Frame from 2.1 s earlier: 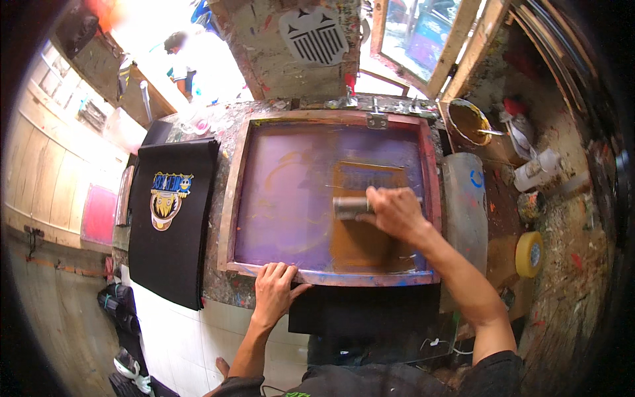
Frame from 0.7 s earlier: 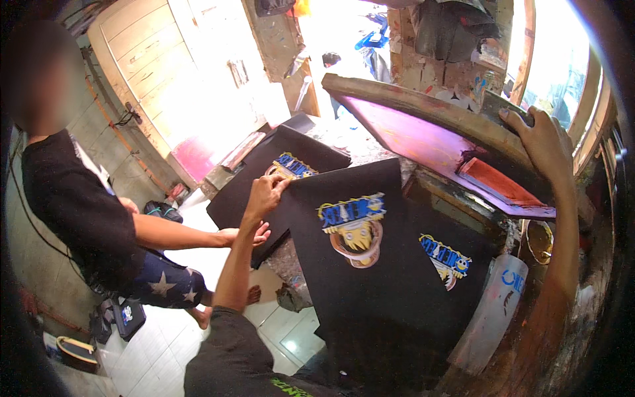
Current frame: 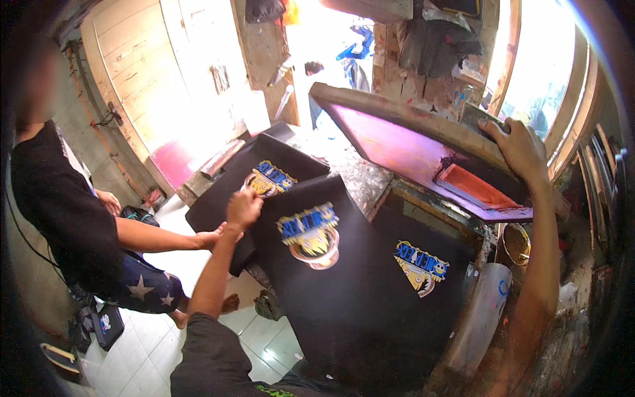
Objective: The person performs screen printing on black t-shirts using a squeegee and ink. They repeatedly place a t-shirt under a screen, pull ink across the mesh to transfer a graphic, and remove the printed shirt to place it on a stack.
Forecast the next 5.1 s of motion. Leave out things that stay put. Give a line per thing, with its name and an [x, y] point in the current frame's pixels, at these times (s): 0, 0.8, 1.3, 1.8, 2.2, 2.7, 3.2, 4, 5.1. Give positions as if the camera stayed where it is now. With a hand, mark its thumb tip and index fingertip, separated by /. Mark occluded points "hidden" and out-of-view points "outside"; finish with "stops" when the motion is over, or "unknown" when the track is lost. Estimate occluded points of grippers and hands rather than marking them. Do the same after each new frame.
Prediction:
wooden screen printing frame with purple mesh: [429, 154] [434, 159] [444, 166] [442, 154] [437, 151] [448, 153] [443, 152] [440, 154] [418, 170]
squeegee: [486, 121] [481, 111] [480, 120] hidden hidden hidden hidden hidden [485, 145]
translucent plastic sheet: [480, 318] [480, 318] [461, 312] [422, 296] stops
black printed fabric panel: [322, 263] [267, 221] [267, 221] hidden hidden hidden hidden hidden hidden
black printed fabric panel: [417, 298] [392, 304] [391, 304] [400, 294] [394, 293] [402, 291] [401, 292] [399, 293] [388, 302]
left hand: [256, 197]/[252, 196] [393, 373]/[415, 343] [408, 362]/[425, 342] [351, 302]/[364, 273] stops
right hand: [486, 124]/[508, 135] [478, 116]/[498, 128] [481, 123]/[498, 130] [481, 112]/[493, 118] [487, 109]/[499, 115] [486, 108]/[497, 112] [483, 105]/[495, 108] [483, 109]/[497, 111] [482, 149]/[509, 143]

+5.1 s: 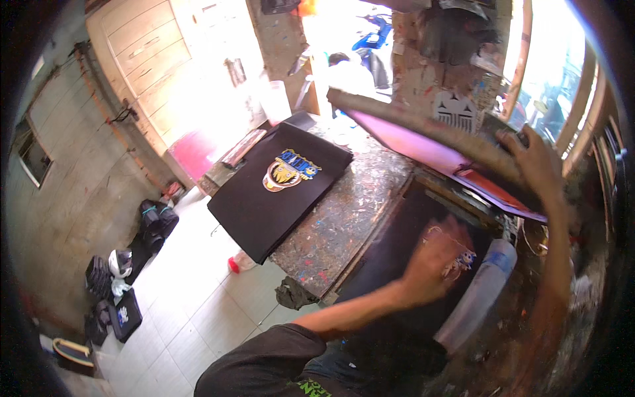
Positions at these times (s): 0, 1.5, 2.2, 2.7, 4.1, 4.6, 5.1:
wooden screen printing frame with purple mesh: [442, 157] [414, 243] [447, 214] [451, 148] [464, 144] stops
squeegee: [504, 132] [452, 250] [472, 229] [513, 121] hidden hidden hidden
black printed fabric panel: [412, 278] [412, 278] [412, 278] [426, 295] [259, 207] hidden hidden
left hand: [461, 266]/[469, 244] [354, 297]/[356, 278] [389, 231]/[380, 210] [403, 229]/[404, 205] [370, 300]/[383, 272] stops
right hand: [502, 136]/[526, 131] [438, 250]/[454, 246] [450, 230]/[483, 225] [502, 120]/[526, 133] [496, 104]/[513, 112] [499, 97]/[518, 108] [499, 95]/[517, 104]

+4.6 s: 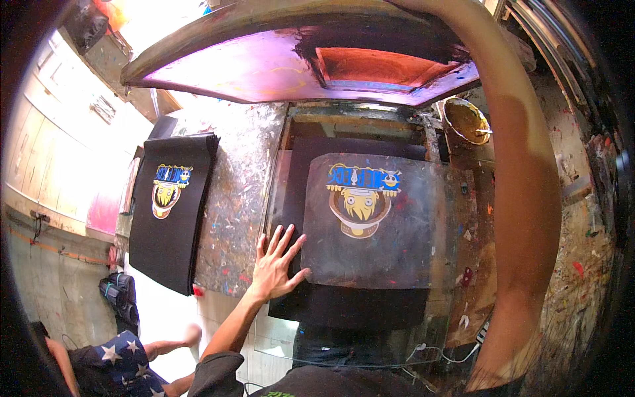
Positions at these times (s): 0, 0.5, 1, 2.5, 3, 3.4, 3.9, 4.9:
wooden screen printing frame with purple mesh: [308, 58] [305, 56] [306, 57] [322, 194] [328, 185] [347, 100] [285, 66] [298, 74]
squeegee: hidden hidden hidden [366, 187] [355, 247] [359, 38] outside outside
translucent plastic sheet: [377, 220] [377, 220] [377, 220] [377, 220] [377, 220] [377, 220] [377, 220] [429, 220]
black printed fabric panel: [352, 233] [350, 234] [352, 233] [342, 305] [342, 305] [342, 305] [351, 245] [186, 211]
left hand: [310, 272]/[304, 237] [311, 274]/[305, 239] [311, 271]/[305, 236] [300, 279]/[286, 264] [285, 264]/[267, 248] [324, 237]/[310, 202] [288, 157]/[284, 149] [391, 292]/[393, 266]
right hand: outside outside outside [351, 195]/[369, 182] [336, 255]/[363, 239] [322, 51]/[376, 46] outside [328, 4]/outside

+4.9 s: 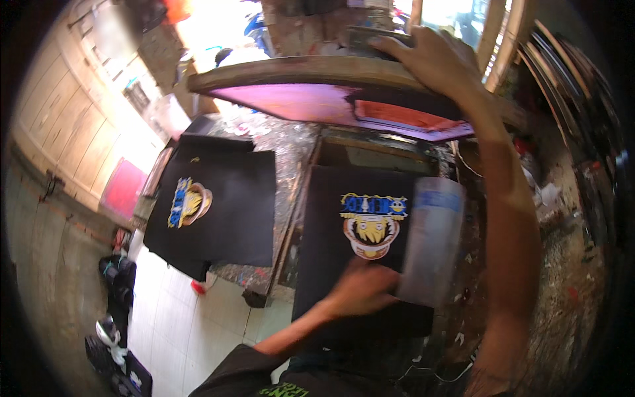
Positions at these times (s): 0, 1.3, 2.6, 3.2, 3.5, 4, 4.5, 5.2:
wooden screen printing frame with purple mesh: [337, 99] [342, 81] [340, 204] [327, 205] [338, 207] [339, 205] [344, 205] [312, 103]
squeegee: [385, 42] hidden [371, 258] [372, 225] [380, 194] [385, 182] [370, 261] [383, 58]
translucent plastic sheet: [432, 241] [467, 246] stops
black printed fabric panel: [359, 253] [363, 245] [348, 308] [348, 308] [348, 308] [348, 308] [348, 308] [352, 249]
left hand: [392, 302]/[396, 279] [319, 266]/[319, 235] [301, 277]/[298, 259] [306, 282]/[296, 267] [310, 283]/[302, 266] [307, 279]/[299, 263] [307, 274]/[296, 260] [314, 215]/[313, 203]
right hand: [368, 48]/[410, 45] [372, 15]/[405, 22] [375, 263]/[372, 256] [375, 225]/[374, 216] [368, 198]/[380, 186] [369, 186]/[385, 175] [359, 270]/[374, 260] [358, 68]/[393, 54]

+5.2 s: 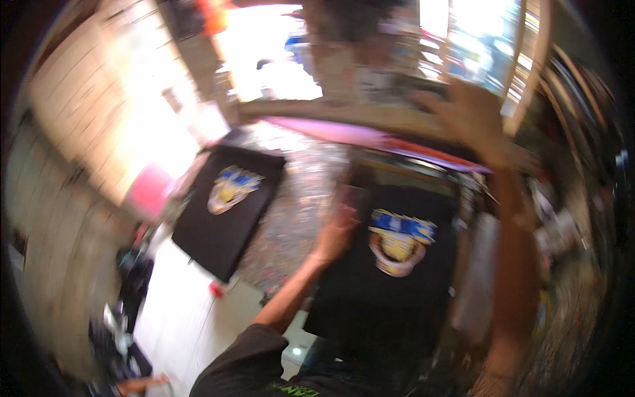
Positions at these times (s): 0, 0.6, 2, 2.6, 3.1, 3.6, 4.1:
wooden screen printing frame with purple mesh: [372, 127] [383, 146] [379, 222] [380, 226] [374, 223] [377, 221] [380, 222]
squeegee: [437, 94] [460, 128] [394, 288] stops
metal ink spoon: hidden hidden [509, 203] [520, 203] [446, 230] [453, 242] [523, 207]
black printed fabric panel: [385, 268] [244, 222] [243, 216] stops
left hand: [354, 231]/[355, 219] [230, 220]/[215, 214] [335, 279]/[335, 289] [339, 280]/[341, 290] [343, 284]/[341, 292] [345, 282]/[345, 289] [345, 279]/[347, 285]
right hand: [416, 102]/[445, 91] [435, 135]/[473, 140] [511, 199]/[509, 203] [525, 208]/[523, 213] [459, 237]/[457, 244] [462, 249]/[460, 258] [524, 204]/[531, 210]

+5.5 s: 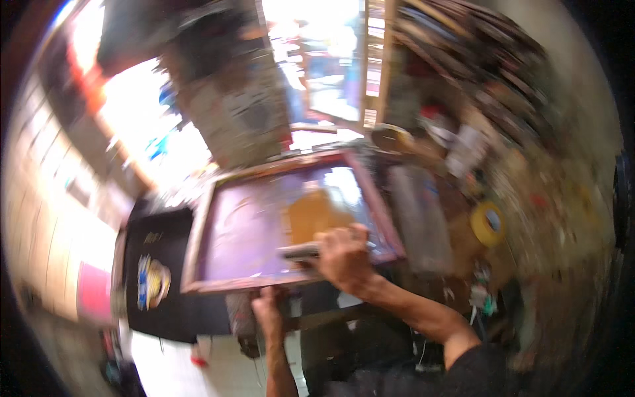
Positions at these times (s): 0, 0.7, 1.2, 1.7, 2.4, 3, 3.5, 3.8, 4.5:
wooden screen printing frame with purple mesh: [288, 220] [279, 112] [252, 124] [257, 117] [267, 113] [253, 125] [254, 129] [255, 115] [259, 116]
squeegee: [317, 252] [274, 54] [280, 60] [298, 55] [307, 45] [281, 56] [276, 62] hidden hidden
translucent plastic sheet: [421, 218] [421, 218] [421, 218] [421, 218] [421, 218] [421, 218] [385, 220] [339, 232] [339, 232]
black printed fabric panel: hidden hidden hidden [162, 244] [157, 275] [289, 266] [303, 264] [317, 257] [320, 251]
left hand: [270, 288]/[273, 292] [418, 259]/[408, 253] [422, 266]/[415, 259] [393, 242]/[387, 235] [176, 264]/[174, 265] [344, 257]/[338, 247] [331, 303]/[327, 279] [292, 298]/[289, 275] [290, 288]/[281, 260]
right hand: [303, 261]/[324, 243] [239, 71]/[263, 66] [257, 105]/[286, 86] [285, 56]/[316, 45] [309, 40]/[322, 37] [264, 64]/[290, 66] [261, 70]/[258, 57] [259, 52]/[274, 41] [257, 50]/[270, 39]

